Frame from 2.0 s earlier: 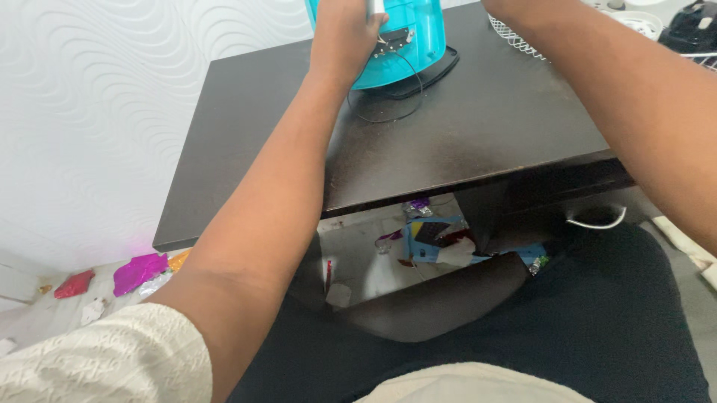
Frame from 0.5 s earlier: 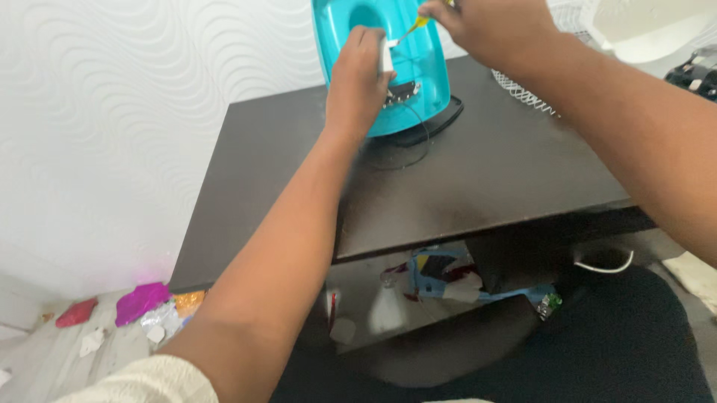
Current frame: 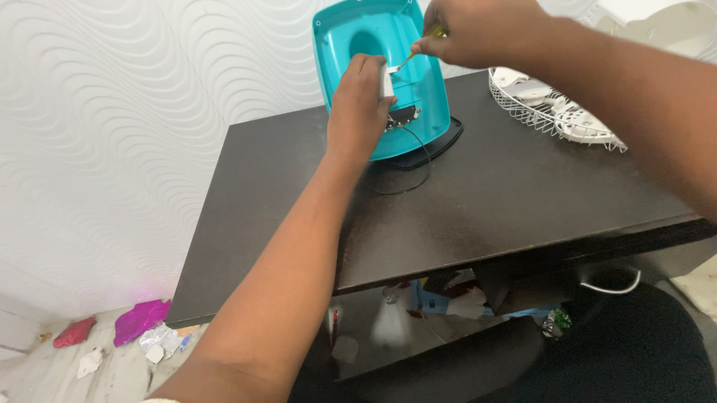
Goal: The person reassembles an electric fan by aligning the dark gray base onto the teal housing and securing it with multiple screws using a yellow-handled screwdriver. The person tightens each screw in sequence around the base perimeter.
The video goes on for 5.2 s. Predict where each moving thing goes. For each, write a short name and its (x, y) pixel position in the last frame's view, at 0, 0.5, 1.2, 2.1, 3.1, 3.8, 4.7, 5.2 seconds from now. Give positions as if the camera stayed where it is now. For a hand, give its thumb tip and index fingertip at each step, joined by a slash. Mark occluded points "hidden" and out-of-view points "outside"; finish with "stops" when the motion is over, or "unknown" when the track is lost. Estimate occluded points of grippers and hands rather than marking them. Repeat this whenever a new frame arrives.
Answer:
teal fan housing: (392, 76) (392, 80) (395, 83) (380, 85) stops
left hand: (393, 100)/(383, 59) (393, 100)/(383, 61) (403, 101)/(382, 54) (386, 83)/(321, 55) (380, 79)/(322, 56) (375, 73)/(323, 53) stops
right hand: (420, 52)/(435, 36) (420, 48)/(446, 46) (421, 49)/(439, 43) (409, 45)/(428, 46) (423, 62)/(432, 52) (407, 63)/(412, 51) (421, 66)/(424, 57) (415, 65)/(418, 51)

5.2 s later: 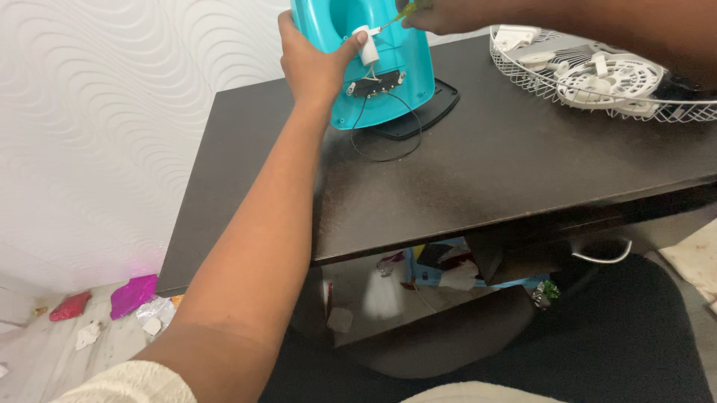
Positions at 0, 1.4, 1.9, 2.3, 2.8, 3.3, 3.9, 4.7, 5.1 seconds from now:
yellow-handled screwdriver: (408, 10) (398, 24) (413, 17) (414, 16) (405, 21) (419, 11) (407, 23) (401, 25) (399, 30)
left hand: (365, 35)/(305, 14) (336, 15)/(303, 12) (330, 8)/(304, 11) (344, 25)/(307, 18) (362, 33)/(312, 20) (371, 44)/(314, 20) (379, 57)/(315, 22) stops
right hand: (404, 27)/(407, 13) (400, 28)/(409, 30) (409, 37)/(412, 19) (407, 45)/(410, 28) (405, 34)/(417, 25) (416, 33)/(426, 20) (409, 36)/(425, 27) (408, 38)/(426, 31) (406, 37)/(416, 33)

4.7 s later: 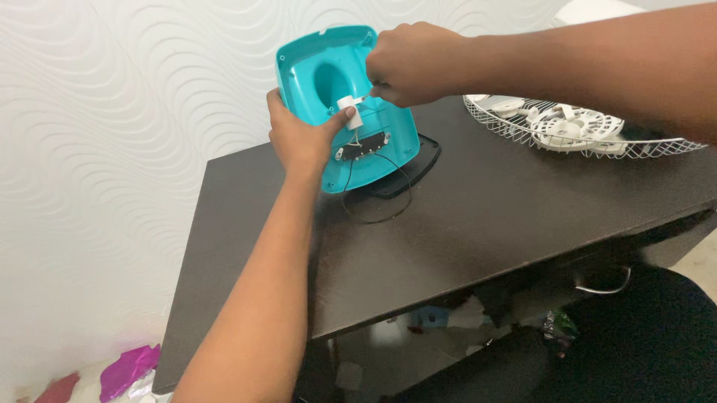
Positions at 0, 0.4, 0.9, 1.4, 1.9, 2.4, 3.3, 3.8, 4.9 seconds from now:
teal fan housing: (346, 109) (348, 111) (356, 106) (356, 105) (354, 104) (354, 101) (355, 105) (356, 104) (361, 108)
yellow-handled screwdriver: (372, 94) (371, 96) (429, 117) (473, 159) (479, 158) (482, 160) (489, 173) stops
left hand: (353, 113)/(292, 91) (354, 114)/(294, 91) (344, 100)/(294, 89) (324, 92)/(280, 80) (303, 87)/(274, 77) (302, 88)/(302, 94) (297, 82)/(318, 97) (297, 84)/(318, 98) (303, 83)/(321, 110)
right hand: (382, 96)/(398, 87) (380, 94)/(390, 89) (429, 122)/(436, 121) (467, 164)/(473, 149) (471, 161)/(481, 151) (468, 158)/(479, 148) (397, 184)/(406, 176) (389, 189)/(391, 181) (387, 88)/(383, 82)

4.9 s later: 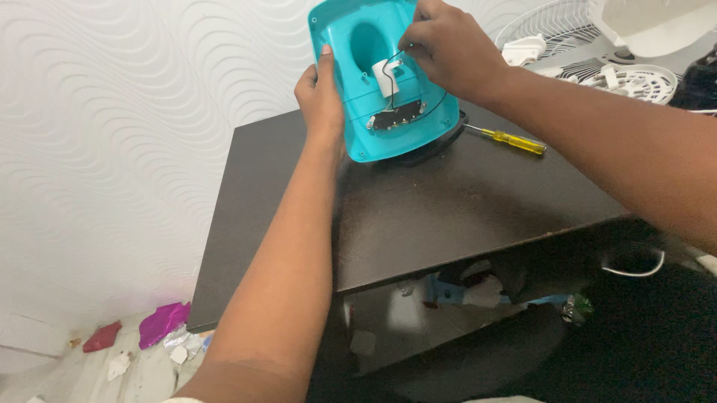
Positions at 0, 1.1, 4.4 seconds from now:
teal fan housing: (383, 76) (336, 61) (336, 66)
dark gray base plate: (437, 146) (437, 146) (407, 76)
left hand: (324, 48)/(342, 78) (266, 40)/(296, 49) (370, 68)/(354, 54)
right hand: (412, 54)/(407, 47) (469, 72)/(471, 69) (455, 14)/(471, 3)

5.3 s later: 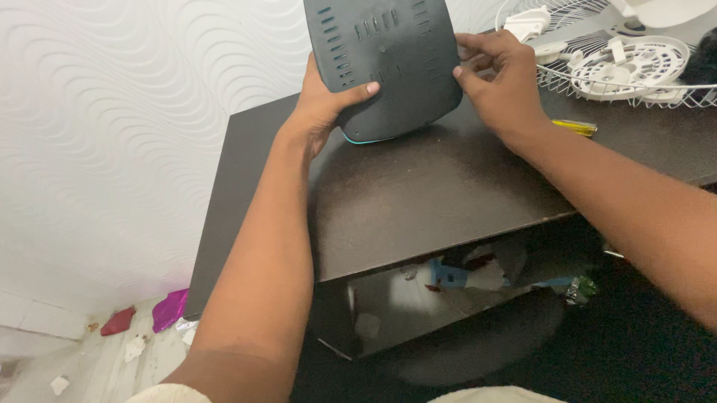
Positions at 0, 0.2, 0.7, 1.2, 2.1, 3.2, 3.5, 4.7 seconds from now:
dark gray base plate: (384, 54) (388, 53) (394, 54) (400, 50) (392, 49) (387, 55) stops
left hand: (378, 93)/(336, 45) (368, 69)/(333, 43) (361, 56)/(340, 41) (375, 62)/(346, 42) (371, 66)/(354, 44) (381, 71)/(359, 57) (383, 62)/(354, 58) outside
right hand: (457, 71)/(456, 38) (458, 67)/(458, 38) (465, 59)/(464, 51) (476, 51)/(471, 44) (466, 60)/(465, 49) (461, 81)/(458, 45) (459, 79)/(454, 47) outside

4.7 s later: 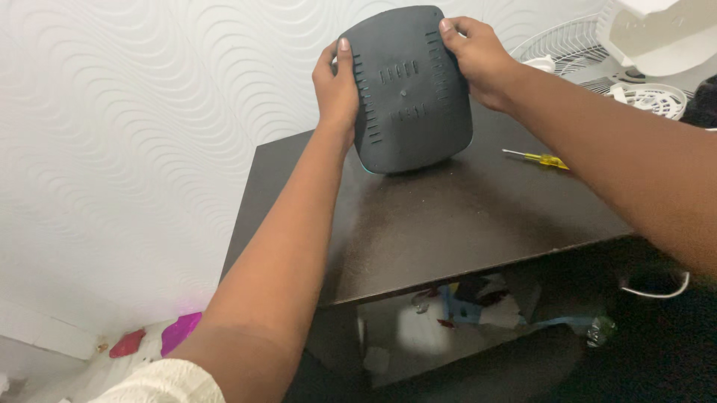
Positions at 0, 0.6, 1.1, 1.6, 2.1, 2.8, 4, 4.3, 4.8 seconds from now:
dark gray base plate: (406, 92) (406, 91) (410, 91) (408, 90) (409, 89) (410, 89) (410, 88) (423, 84) (430, 80)
left hand: (343, 39)/(344, 39) (345, 45)/(336, 41) (406, 145)/(387, 118) (404, 150)/(383, 126) (406, 148)/(386, 127) (408, 149)/(387, 127) (391, 124)/(382, 123) (395, 129)/(392, 117) (409, 125)/(407, 117)
right hand: (442, 21)/(429, 33) (441, 21)/(430, 51) (459, 143)/(463, 97) (532, 79)/(529, 64) (572, 114)/(569, 105) (569, 116)/(564, 109) (473, 143)/(478, 138) (467, 139)/(476, 133) (443, 158)/(441, 149)

